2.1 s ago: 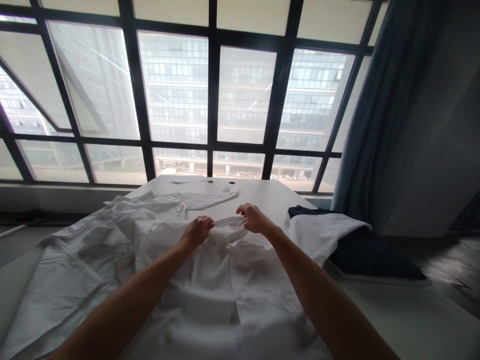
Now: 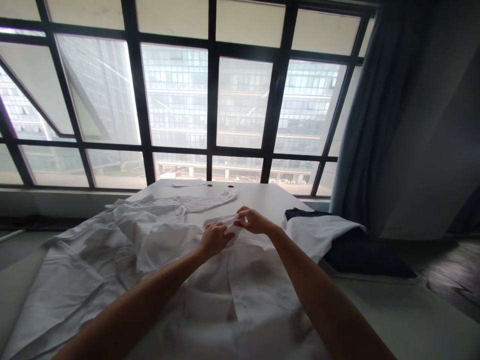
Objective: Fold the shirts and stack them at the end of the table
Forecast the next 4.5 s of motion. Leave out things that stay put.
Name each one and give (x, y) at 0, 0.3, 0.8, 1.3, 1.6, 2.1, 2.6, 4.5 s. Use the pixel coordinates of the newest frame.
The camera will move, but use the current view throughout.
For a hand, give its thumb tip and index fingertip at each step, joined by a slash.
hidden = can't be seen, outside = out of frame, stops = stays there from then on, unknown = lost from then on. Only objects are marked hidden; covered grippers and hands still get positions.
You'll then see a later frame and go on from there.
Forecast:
white button-up shirt: (229, 305) (228, 307) (228, 302) (228, 303) (229, 299) (230, 295) (226, 298) (233, 279)
left hand: (233, 233)/(229, 236) (231, 236)/(229, 237) (231, 233)/(229, 233) (212, 225)/(218, 225) (212, 217)/(209, 217) (204, 226)/(196, 226) (182, 218)/(172, 220) (170, 213)/(159, 226)
right hand: (234, 224)/(237, 225) (240, 228)/(240, 227) (243, 225)/(242, 221) (247, 223)/(248, 221) (250, 212)/(248, 211) (249, 203)/(249, 197) (263, 221)/(267, 224) unknown

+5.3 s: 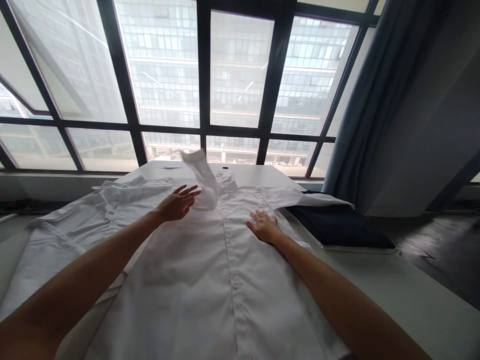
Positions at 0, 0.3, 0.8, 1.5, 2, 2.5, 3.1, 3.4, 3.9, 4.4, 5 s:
white button-up shirt: (225, 255) (225, 253) (227, 250) (225, 252) (225, 251) (223, 241) (224, 242) (224, 241) (224, 241) (223, 242) (225, 254)
left hand: (189, 203)/(193, 205) (186, 209)/(195, 206) (181, 207)/(189, 203) (186, 208)/(195, 204) (201, 198)/(207, 197) (202, 196)/(202, 195) (199, 184)/(194, 186) (195, 182)/(191, 184) (203, 197)/(198, 194) (199, 196)/(196, 191) (192, 193)/(187, 195)
right hand: (248, 223)/(250, 215) (249, 221)/(256, 204) (253, 212)/(249, 209) (265, 213)/(266, 217) (272, 249)/(273, 244) (271, 241)/(273, 247) (271, 247)/(271, 242) (277, 242)/(276, 237) (250, 255)/(243, 240) (252, 270)/(245, 243) (251, 266)/(250, 254)

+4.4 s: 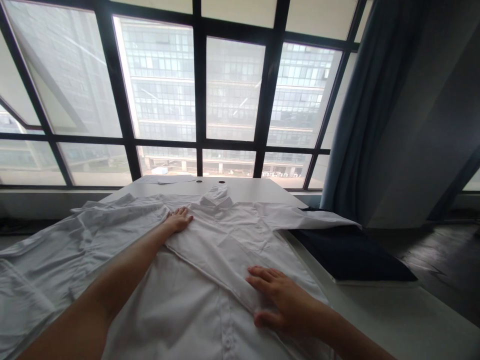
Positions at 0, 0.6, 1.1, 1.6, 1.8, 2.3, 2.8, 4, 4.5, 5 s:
white button-up shirt: (217, 275) (220, 291) (220, 288) (219, 303) (219, 306) (222, 302) (221, 303) (220, 310) (221, 303) (215, 303)
left hand: (192, 216)/(188, 210) (184, 214)/(179, 215) (185, 209)/(182, 213) (170, 239)/(162, 243) (166, 239)/(163, 240) (192, 248)/(189, 237) (218, 262)/(220, 247) (187, 250)/(190, 240) (186, 250)/(190, 241) (186, 244)/(190, 241)
right hand: (252, 324)/(243, 280) (251, 317)/(249, 298) (249, 316)/(239, 286) (247, 317)/(239, 288) (247, 319)/(238, 289) (238, 328)/(229, 290) (237, 320)/(229, 289) (234, 316)/(231, 285) unknown

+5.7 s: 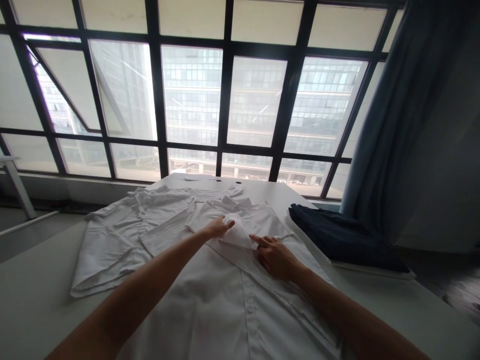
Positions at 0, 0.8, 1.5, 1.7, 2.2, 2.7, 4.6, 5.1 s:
right hand: (261, 256)/(259, 259) (264, 251)/(260, 251) (272, 256)/(265, 256) (273, 257)/(265, 257) (275, 249)/(268, 250) (277, 253)/(268, 255) (271, 216)/(274, 220) (268, 212)/(271, 217)

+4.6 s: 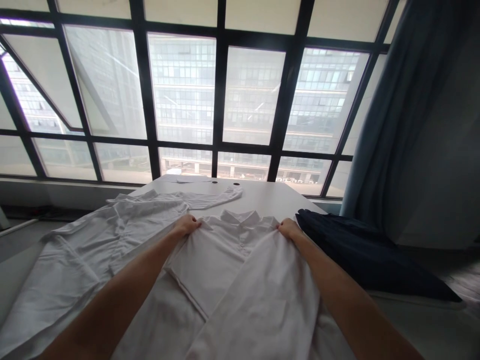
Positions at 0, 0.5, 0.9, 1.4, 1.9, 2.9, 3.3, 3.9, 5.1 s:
white button-up shirt: (236, 305) (236, 301) (237, 298) (236, 297) (225, 278) (224, 283) (227, 289) (233, 320) (224, 304)
left hand: (202, 223)/(197, 227) (204, 220)/(199, 224) (200, 212)/(199, 218) (202, 210)/(200, 213) (204, 190)/(198, 194) outside/(218, 337) (142, 281)/(139, 271) (165, 329)/(144, 331) (201, 317)/(215, 293)
right hand: (277, 226)/(279, 229) (273, 221)/(276, 226) (273, 221)/(279, 227) (275, 218)/(276, 224) (262, 200)/(269, 191) (268, 232)/(275, 227) unknown

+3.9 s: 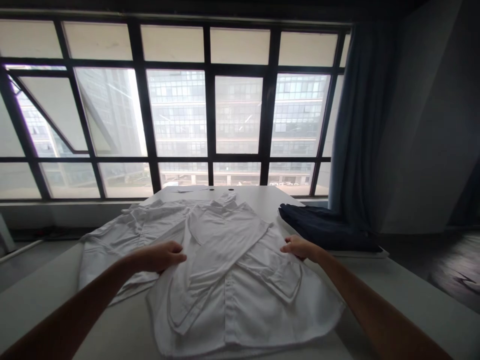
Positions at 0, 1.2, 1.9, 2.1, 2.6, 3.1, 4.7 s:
white button-up shirt: (227, 260) (223, 262) (222, 264) (223, 260) (227, 257) (226, 257) (237, 252)
left hand: (189, 263)/(177, 268) (209, 269)/(217, 259) (220, 282)/(224, 264) (225, 278)/(231, 272) (231, 268)/(232, 264) (223, 297)/(233, 271) unknown

